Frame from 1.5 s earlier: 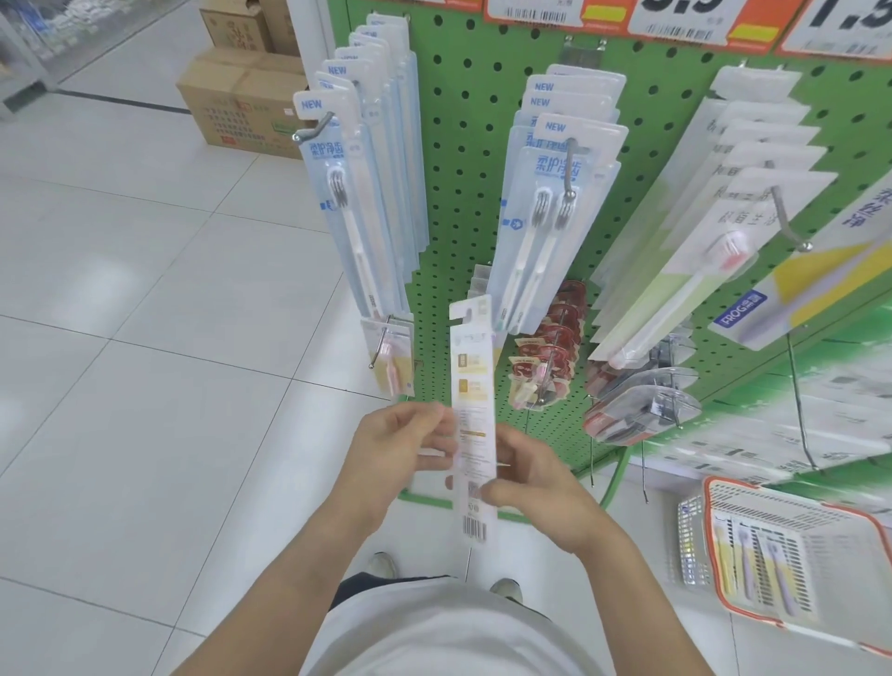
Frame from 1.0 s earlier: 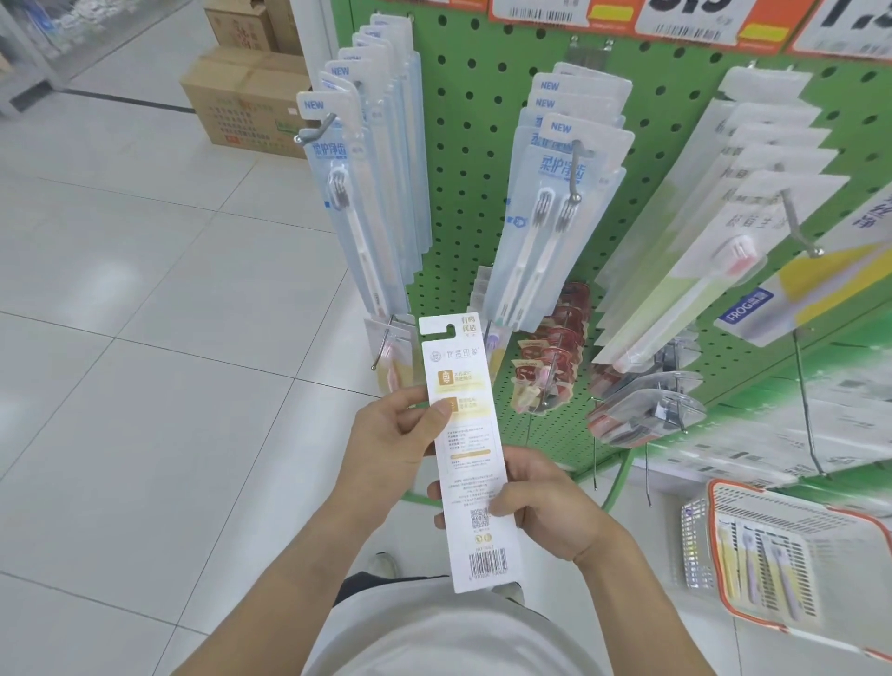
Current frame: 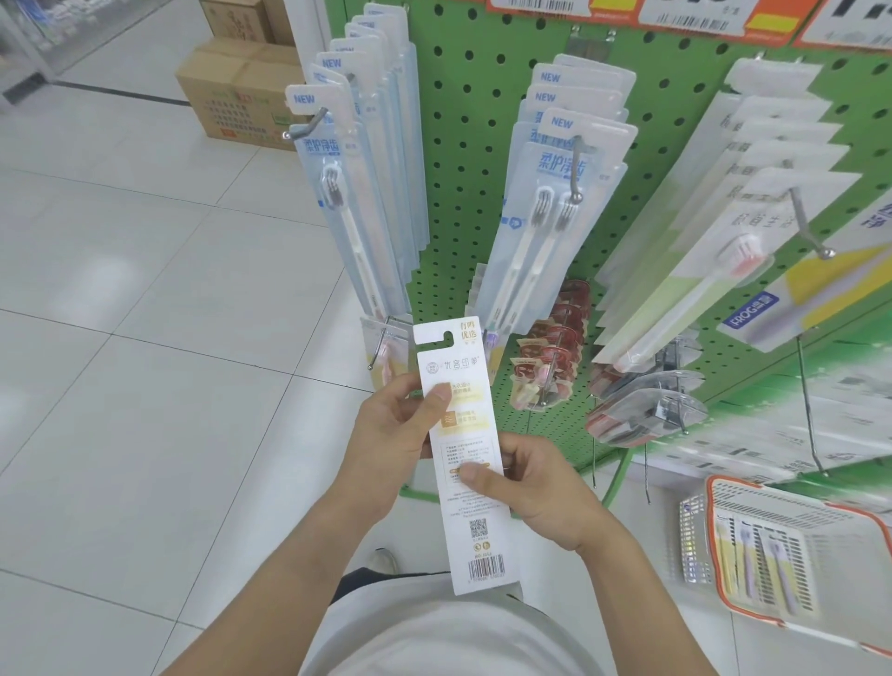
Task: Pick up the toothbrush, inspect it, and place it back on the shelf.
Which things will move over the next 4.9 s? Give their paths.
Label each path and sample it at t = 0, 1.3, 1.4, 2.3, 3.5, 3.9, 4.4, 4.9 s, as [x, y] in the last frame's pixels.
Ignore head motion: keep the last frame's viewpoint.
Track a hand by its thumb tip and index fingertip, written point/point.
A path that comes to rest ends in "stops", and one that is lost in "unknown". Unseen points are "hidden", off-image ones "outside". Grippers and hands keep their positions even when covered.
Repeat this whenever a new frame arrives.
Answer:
yellow twin toothbrush pack, blue and purple brushes: [466, 453] [436, 446] [427, 449] [437, 442] [471, 391] [464, 393] [471, 390] [477, 389]
yellow twin toothbrush pack, blue and purple brushes: [493, 348] [493, 348] [493, 348] [493, 348] [493, 348] [493, 348] [486, 338] [478, 335]
left hand: [449, 391]/[454, 376] [479, 440]/[459, 433] [437, 428]/[454, 442] [438, 428]/[446, 433] [448, 383]/[459, 387] [438, 328]/[459, 316] [473, 316]/[465, 308] [456, 307]/[459, 311]
right hand: [463, 466]/[451, 452] [457, 488]/[460, 464] [441, 505]/[447, 468] [466, 403]/[461, 410] [496, 369]/[500, 350] [508, 359]/[495, 362] [508, 363]/[494, 357] [502, 357]/[492, 352]

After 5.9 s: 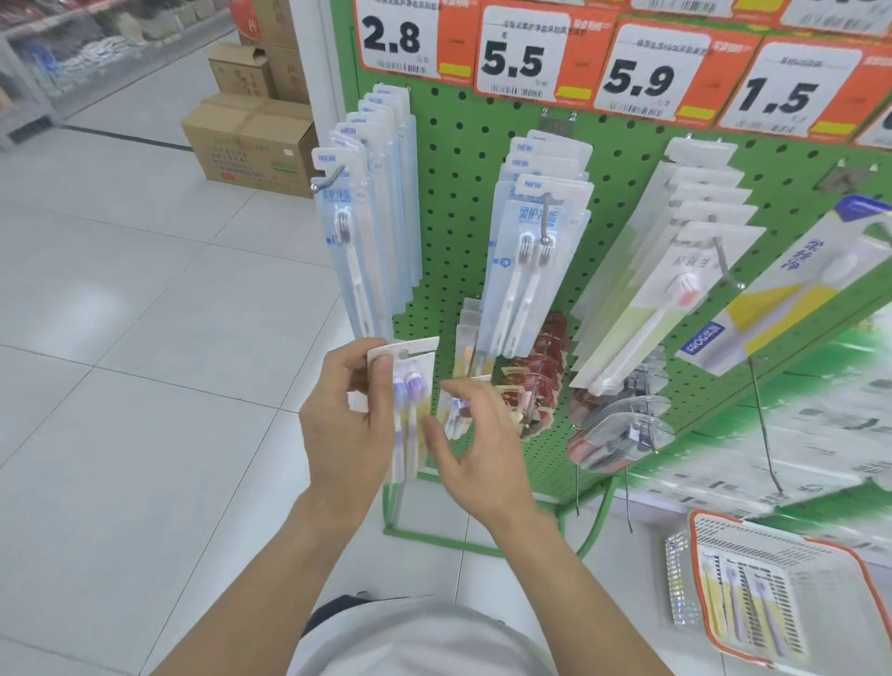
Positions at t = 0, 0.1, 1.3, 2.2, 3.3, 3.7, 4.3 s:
yellow twin toothbrush pack, blue and purple brushes: [406, 410] [404, 426] [433, 476] [438, 447] [464, 455] [450, 476] [438, 492]
left hand: [381, 355]/[394, 349] [370, 359]/[373, 347] [405, 420]/[428, 436] [414, 419]/[434, 415] [446, 433]/[449, 396] [439, 428]/[437, 407] [398, 409]/[419, 413]
right hand: [433, 413]/[441, 387] [422, 426]/[424, 410] [443, 525]/[435, 512] [446, 547]/[435, 513] [464, 520]/[445, 488] [458, 554]/[467, 525] [469, 523]/[452, 530]

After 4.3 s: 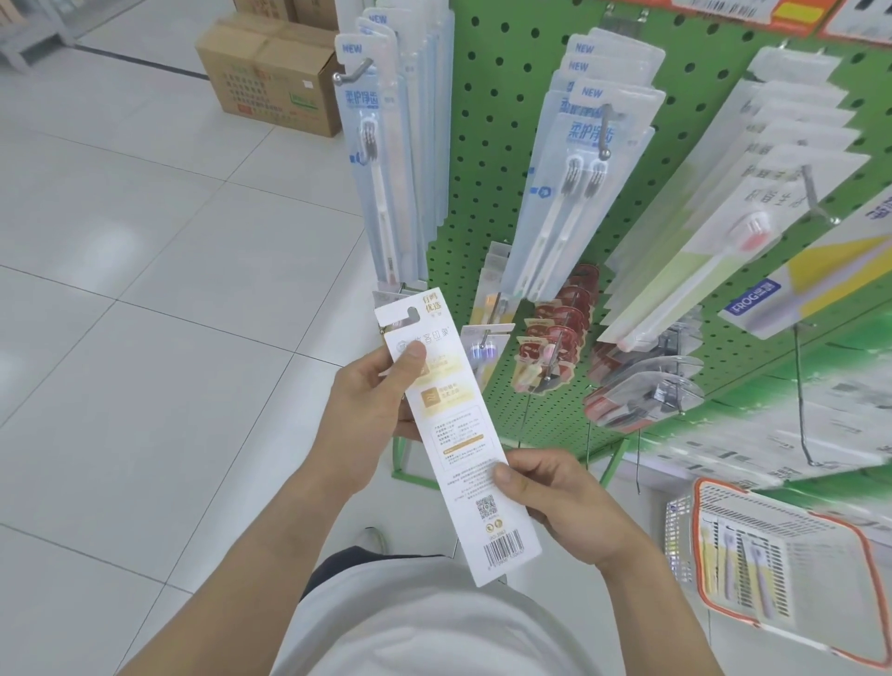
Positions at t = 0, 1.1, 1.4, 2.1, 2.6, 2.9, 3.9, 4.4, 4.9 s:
yellow twin toothbrush pack, blue and purple brushes: [482, 355] [482, 355] [482, 355] [482, 355] [482, 355] [482, 355] hidden hidden [493, 310]
yellow twin toothbrush pack, blue and purple brushes: [459, 433] [440, 398] [445, 392] [448, 422] [443, 407] [455, 419] [468, 397] [477, 374] [483, 352]
left hand: [421, 347]/[442, 353] [437, 402]/[437, 376] [443, 398]/[444, 373] [456, 398]/[448, 380] [431, 386]/[433, 365] [447, 402]/[454, 381] [460, 378]/[463, 359] [458, 377]/[471, 359] [421, 364]/[450, 354]
right hand: [487, 467]/[468, 473] [472, 502]/[457, 469] [475, 498]/[460, 464] [484, 474]/[455, 452] [452, 441]/[445, 437] [458, 427]/[460, 413] [494, 350]/[494, 381] [509, 347]/[503, 369] [512, 334]/[504, 317]

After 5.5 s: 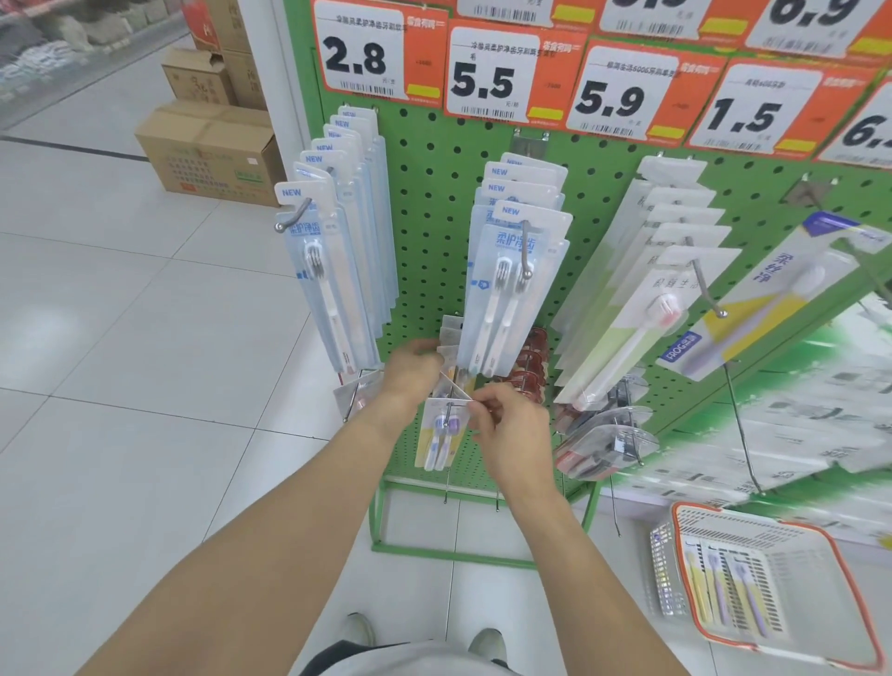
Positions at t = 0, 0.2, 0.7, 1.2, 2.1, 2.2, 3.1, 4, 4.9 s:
yellow twin toothbrush pack, orange and gray brushes: [449, 365] [447, 362] [445, 365] [439, 363] [393, 465] [402, 470] [459, 540] [431, 479] [431, 478]
left hand: [435, 362]/[444, 343] [442, 362]/[438, 350] [439, 352]/[437, 347] [427, 357]/[424, 356] [360, 420]/[356, 420] [360, 422]/[356, 423] [434, 452]/[450, 457] [431, 469]/[435, 450] [432, 469]/[436, 451]
right hand: [474, 406]/[469, 404] [473, 406]/[469, 405] [475, 408]/[469, 407] [475, 404]/[469, 405] [495, 411]/[496, 396] [493, 421]/[492, 418] [463, 512]/[443, 529] [454, 567]/[437, 528] [468, 586]/[438, 509]

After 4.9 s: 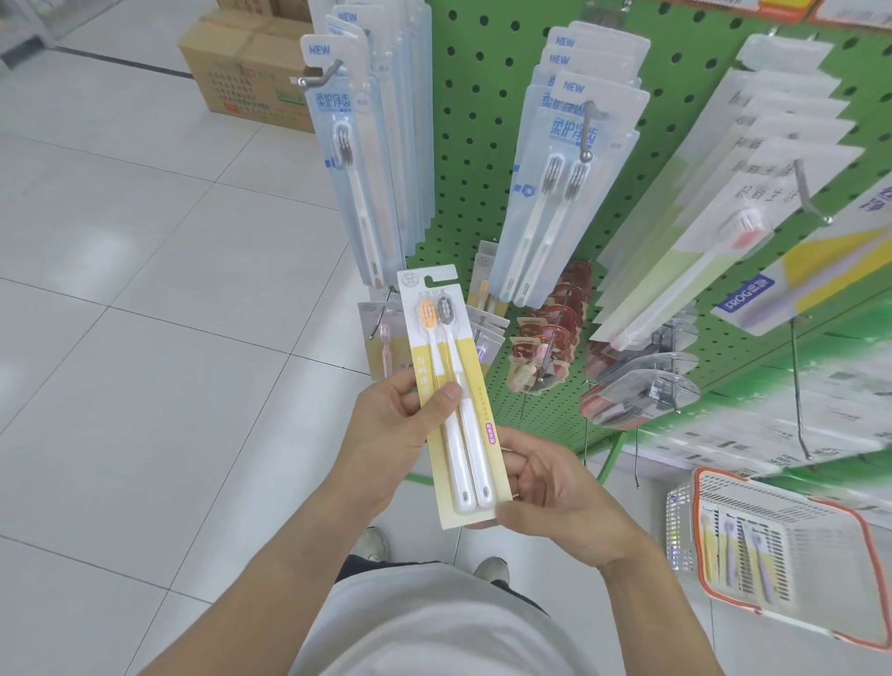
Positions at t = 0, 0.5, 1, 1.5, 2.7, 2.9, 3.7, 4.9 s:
yellow twin toothbrush pack, orange and gray brushes: [454, 397] [452, 401] [473, 426] [468, 429] [464, 458] [467, 457] [460, 455] [454, 430]
left hand: [455, 388]/[462, 373] [455, 381]/[451, 349] [468, 382]/[470, 362] [453, 380]/[452, 343] [449, 403]/[450, 370] [455, 409]/[458, 379] [458, 430]/[457, 405] [458, 402]/[454, 384]
right hand: [482, 503]/[459, 429] [479, 498]/[471, 469] [499, 440]/[441, 452] [463, 464]/[496, 470] [487, 479]/[485, 476] [486, 489]/[489, 487] [467, 522]/[462, 478] [461, 430]/[460, 425]

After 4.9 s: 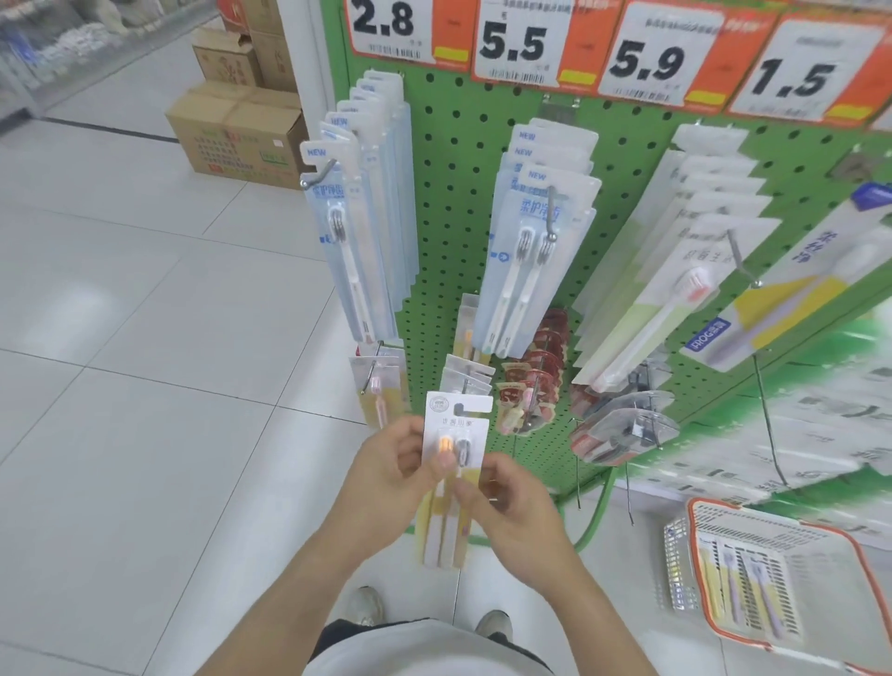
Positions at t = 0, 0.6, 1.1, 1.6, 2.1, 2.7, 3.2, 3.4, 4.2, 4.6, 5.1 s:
yellow twin toothbrush pack, orange and gray brushes: [450, 479] [447, 470] [461, 427] [462, 404] [454, 405] [459, 409] [463, 414] [464, 414] [461, 411] hidden hidden
yellow twin toothbrush pack, orange and gray brushes: [467, 333] [467, 333] [467, 333] [467, 333] [469, 328] [472, 328] [466, 330] [467, 332] [413, 405] [460, 506] [477, 506]
left hand: [452, 451]/[448, 434] [455, 425]/[452, 416] [461, 408]/[456, 401] [432, 356]/[440, 337] [470, 320]/[467, 309] [453, 322]/[461, 334] [444, 314]/[445, 328] [440, 320]/[441, 341] [392, 353]/[402, 360] [428, 397]/[449, 410] [448, 412]/[470, 405]
right hand: [457, 479]/[456, 473] [466, 446]/[467, 472] [472, 420]/[485, 395] [480, 389]/[501, 359] [479, 384]/[493, 366] [475, 386]/[494, 365] [475, 401]/[499, 367] [476, 407]/[504, 364] [442, 431]/[465, 388] [455, 481]/[452, 468] [472, 480]/[462, 475]

